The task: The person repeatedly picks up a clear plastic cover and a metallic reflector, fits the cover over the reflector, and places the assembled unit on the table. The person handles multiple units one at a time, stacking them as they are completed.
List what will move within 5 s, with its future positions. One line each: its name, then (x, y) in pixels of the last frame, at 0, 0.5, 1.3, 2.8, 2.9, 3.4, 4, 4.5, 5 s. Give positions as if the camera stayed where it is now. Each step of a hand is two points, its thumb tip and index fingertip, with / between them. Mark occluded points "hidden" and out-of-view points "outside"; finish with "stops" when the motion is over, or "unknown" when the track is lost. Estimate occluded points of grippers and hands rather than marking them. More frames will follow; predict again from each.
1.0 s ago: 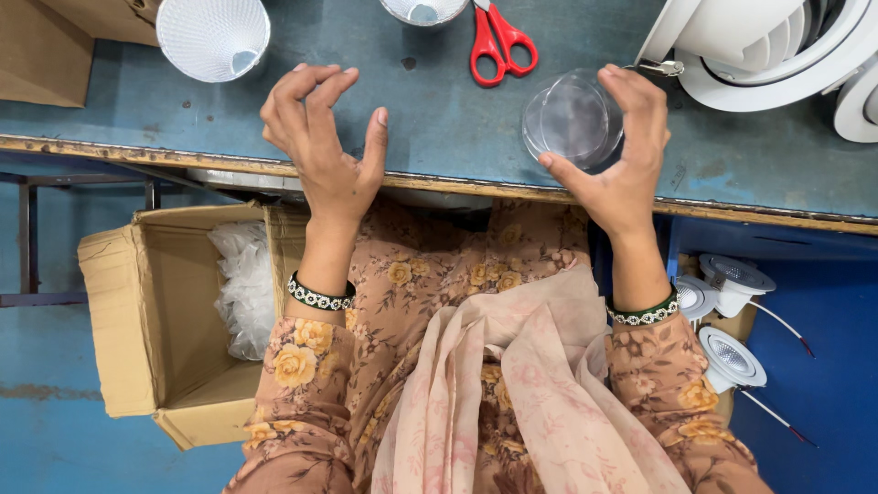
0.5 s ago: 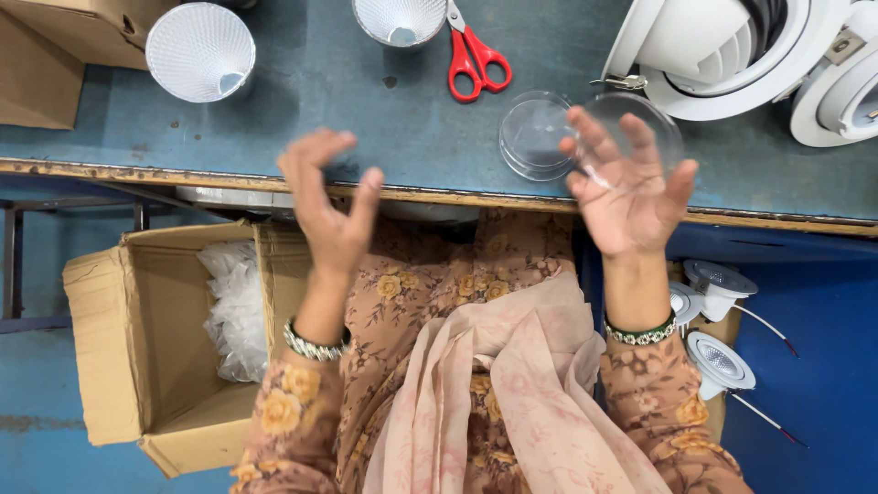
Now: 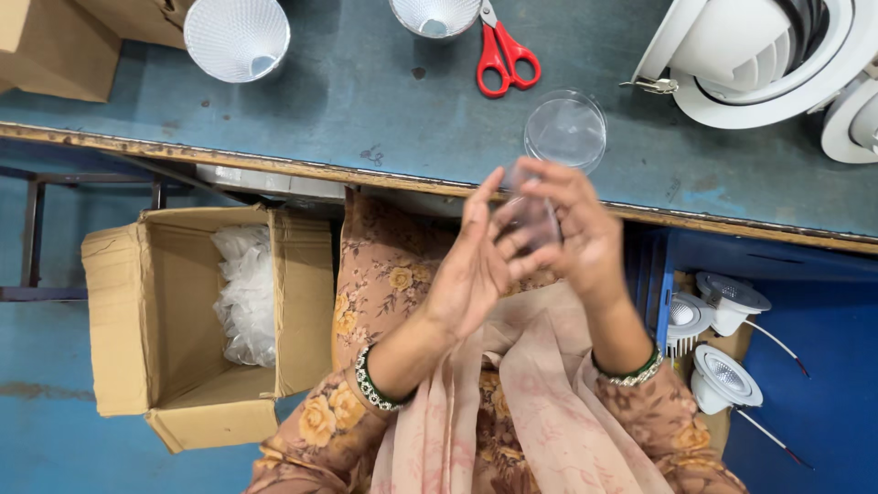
clear round plastic cover: (531, 215) (551, 233) (649, 248) (615, 253) (621, 251) (630, 259) (553, 275) (536, 279) (531, 270)
metallic cone reflector: (435, 11) (435, 11) (435, 11) (435, 11) (435, 11) (510, 163) (485, 274) (489, 280) (494, 277)
left hand: (473, 204)/(499, 168) (454, 220)/(503, 202) (616, 173)/(609, 91) (470, 61)/outside (479, 43)/outside (513, 222)/(465, 107) (510, 306)/(503, 230) (514, 315)/(500, 238) (516, 314)/(509, 246)
right hand: (534, 259)/(528, 190) (584, 266)/(549, 200) (715, 267)/(629, 223) (613, 288)/(638, 200) (622, 288)/(644, 200) (680, 298)/(640, 202) (572, 314)/(560, 226) (538, 328)/(545, 233) (567, 283)/(534, 218)

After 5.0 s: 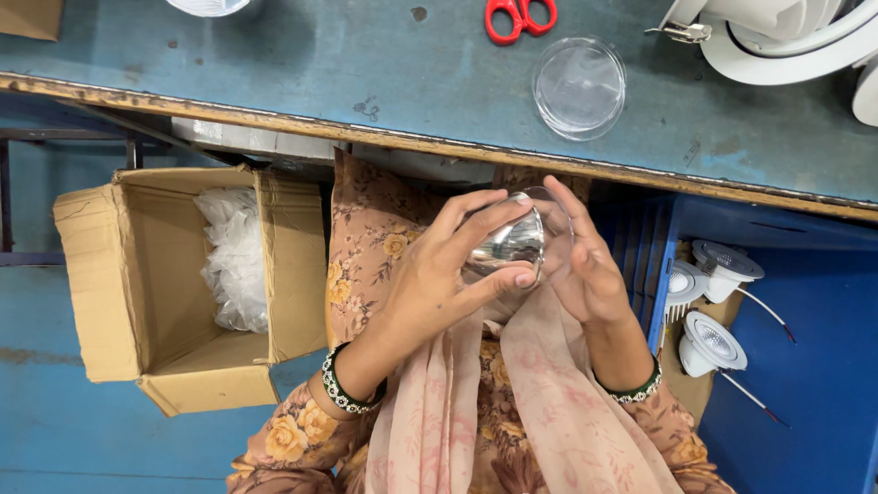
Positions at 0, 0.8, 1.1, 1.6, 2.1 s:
right hand: (581, 250)/(545, 180) (564, 242)/(529, 188) (567, 238)/(528, 187) (567, 244)/(524, 190) (568, 255)/(533, 191)

